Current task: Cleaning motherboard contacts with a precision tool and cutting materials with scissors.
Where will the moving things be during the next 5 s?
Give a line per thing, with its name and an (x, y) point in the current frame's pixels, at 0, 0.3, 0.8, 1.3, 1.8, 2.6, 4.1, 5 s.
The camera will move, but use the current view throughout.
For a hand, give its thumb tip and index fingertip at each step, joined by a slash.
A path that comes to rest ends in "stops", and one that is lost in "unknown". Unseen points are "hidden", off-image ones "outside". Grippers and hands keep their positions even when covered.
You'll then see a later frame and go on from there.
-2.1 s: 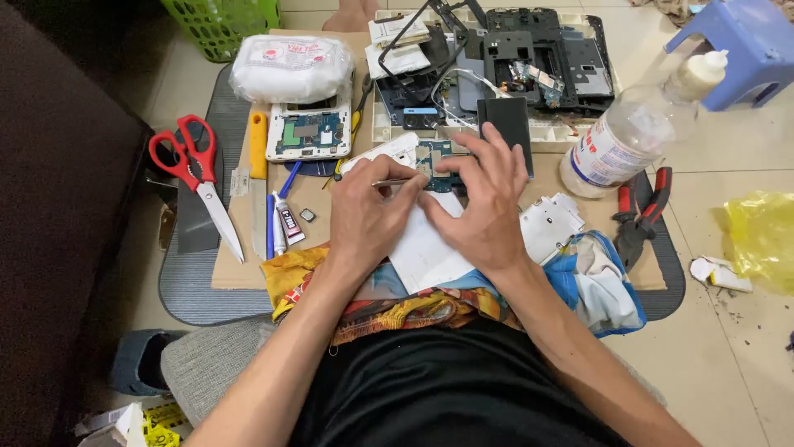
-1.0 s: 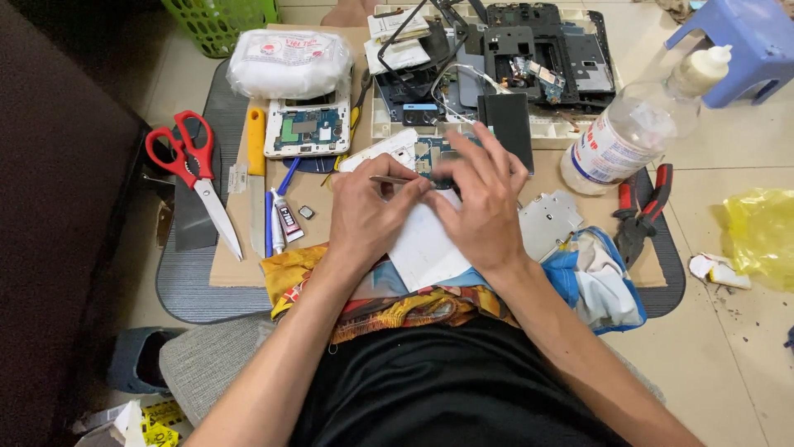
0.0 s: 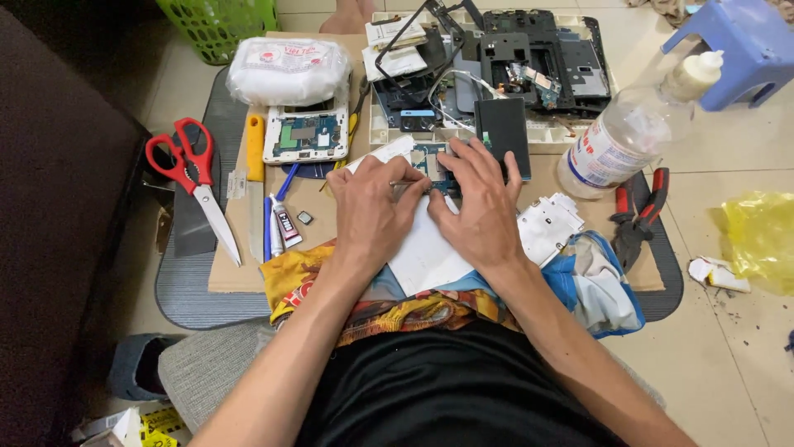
right hand: (432, 193)/(437, 159) (433, 194)/(438, 161) (431, 193)/(439, 160) (443, 194)/(438, 155) (439, 194)/(434, 156) (436, 194)/(432, 155) (430, 187)/(439, 185) (442, 194)/(439, 161)

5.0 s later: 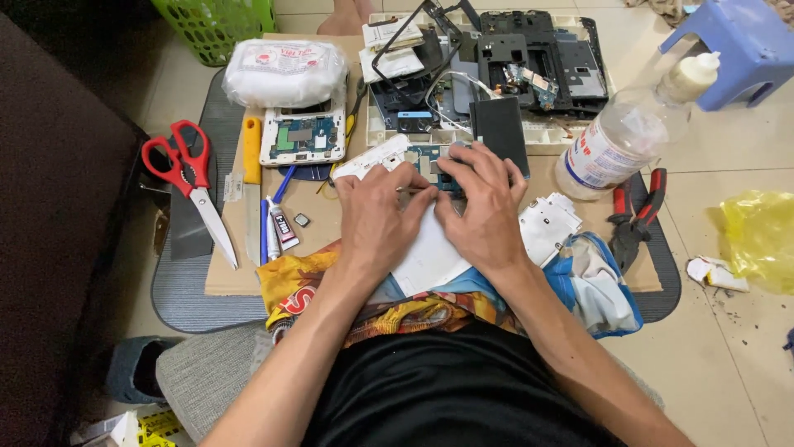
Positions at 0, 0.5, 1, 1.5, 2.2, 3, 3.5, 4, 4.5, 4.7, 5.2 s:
thin metal precision tool: (412, 190) (401, 184) (398, 185) (408, 181) (415, 180) (398, 179) (406, 181) (404, 190) (400, 188) stops
white tablet back cover: (418, 228) (418, 228) (418, 228) (418, 228) (413, 223) (399, 224) stops
left hand: (439, 191)/(429, 190) (427, 189)/(417, 189) (424, 189)/(413, 189) (435, 186)/(424, 186) (436, 184)/(427, 184) (423, 180)/(412, 182) (428, 182)/(417, 183) (428, 188)/(421, 191) (423, 190)/(416, 191) (421, 186)/(413, 188) (422, 193)/(414, 194)
right hand: (440, 197)/(437, 164) (441, 193)/(437, 162) (443, 190)/(434, 160) (441, 189)/(433, 161) (458, 181)/(434, 161) (442, 190)/(437, 161) (435, 192)/(435, 164) (447, 192)/(436, 163) stops

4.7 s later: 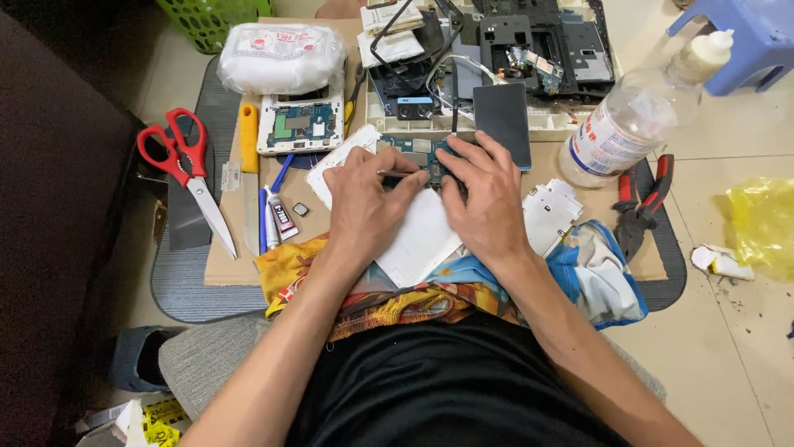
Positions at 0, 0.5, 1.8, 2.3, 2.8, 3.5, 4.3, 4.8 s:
thin metal precision tool: (396, 174) (397, 177) (375, 158) (357, 147) (368, 157) (413, 154) (421, 170) (431, 163)
blue-green motherboard with silver shields: (419, 159) (420, 158) (425, 163) (434, 159) (463, 129) stops
white tablet back cover: (401, 221) (401, 221) (401, 221) (401, 221) (401, 221) (387, 209) stops
left hand: (423, 174)/(415, 176) (424, 183)/(416, 183) (413, 161)/(404, 160) (394, 147)/(386, 145) (402, 156)/(396, 155) (436, 151)/(431, 155) (445, 165)/(443, 173) (461, 158)/(453, 160)
right hand: (448, 180)/(435, 154) (448, 179)/(437, 154) (447, 185)/(432, 145) (446, 195)/(450, 181) (456, 150)/(465, 133) (462, 146)/(452, 132) (463, 146)/(455, 136) (461, 147)/(452, 139)

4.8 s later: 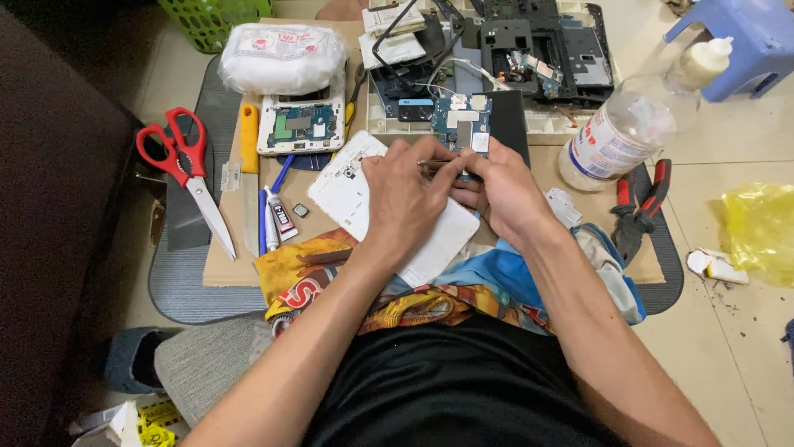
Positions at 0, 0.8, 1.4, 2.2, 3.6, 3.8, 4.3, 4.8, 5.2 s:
thin metal precision tool: (434, 164) (430, 169) (423, 167) (426, 167) (427, 165) (421, 161) stops
blue-green motherboard with silver shields: (462, 134) (458, 137) (463, 134) (482, 132) (475, 134) (473, 134) (470, 136) stops
left hand: (465, 159)/(456, 161) (457, 164)/(451, 170) (450, 164)/(445, 171) (450, 160)/(448, 169) (450, 157)/(447, 167) (446, 158)/(441, 165) (441, 158)/(440, 165) (438, 156)/(435, 160) (435, 159)/(436, 165)
right hand: (464, 149)/(454, 140) (475, 139)/(470, 138) (479, 141)/(467, 139) (494, 138)/(488, 133) (483, 142)/(479, 140) (483, 139)/(479, 135) (482, 141)/(476, 137) (478, 143)/(465, 144) (478, 144)/(466, 144)

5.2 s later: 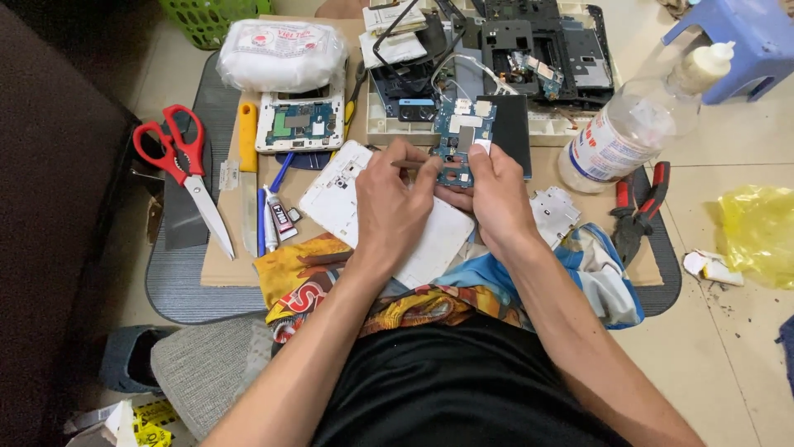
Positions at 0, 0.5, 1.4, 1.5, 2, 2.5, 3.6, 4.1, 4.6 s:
thin metal precision tool: (413, 164) (406, 163) (401, 164) (410, 168) (414, 170) (419, 173) (422, 189) (419, 187) (388, 159)
blue-green motherboard with silver shields: (464, 140) (472, 135) (472, 136) (474, 135) (475, 135) (475, 135) (491, 124) (492, 126) (465, 137)
left hand: (432, 160)/(433, 165) (429, 159)/(428, 165) (418, 155)/(421, 164) (435, 159)/(433, 170) (439, 161)/(437, 170) (441, 163)/(441, 172) (446, 197)/(437, 196) (445, 191)/(439, 194) (419, 149)/(414, 154)
right hand: (475, 144)/(463, 144) (486, 143)/(471, 141) (485, 143)/(470, 142) (487, 143)/(474, 142) (484, 146)/(475, 144) (485, 144)/(469, 142) (498, 134)/(484, 135) (477, 137)/(483, 144) (485, 136)/(467, 155)

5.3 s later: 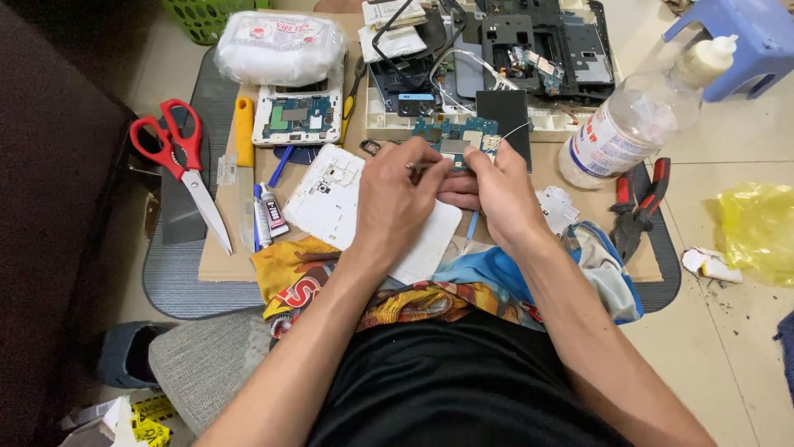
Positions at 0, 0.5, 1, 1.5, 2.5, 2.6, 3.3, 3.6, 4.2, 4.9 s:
thin metal precision tool: (422, 165) (415, 159) (411, 155) (403, 155) (408, 158) (416, 163) (419, 164) (418, 163) (409, 158) (417, 159)
left hand: (449, 165)/(439, 164) (442, 159)/(436, 162) (437, 154)/(432, 158) (431, 147)/(428, 153) (435, 154)/(431, 157) (444, 158)/(440, 163) (443, 159)/(441, 164) (444, 158)/(439, 161) (434, 152)/(432, 156) (443, 155)/(439, 160)

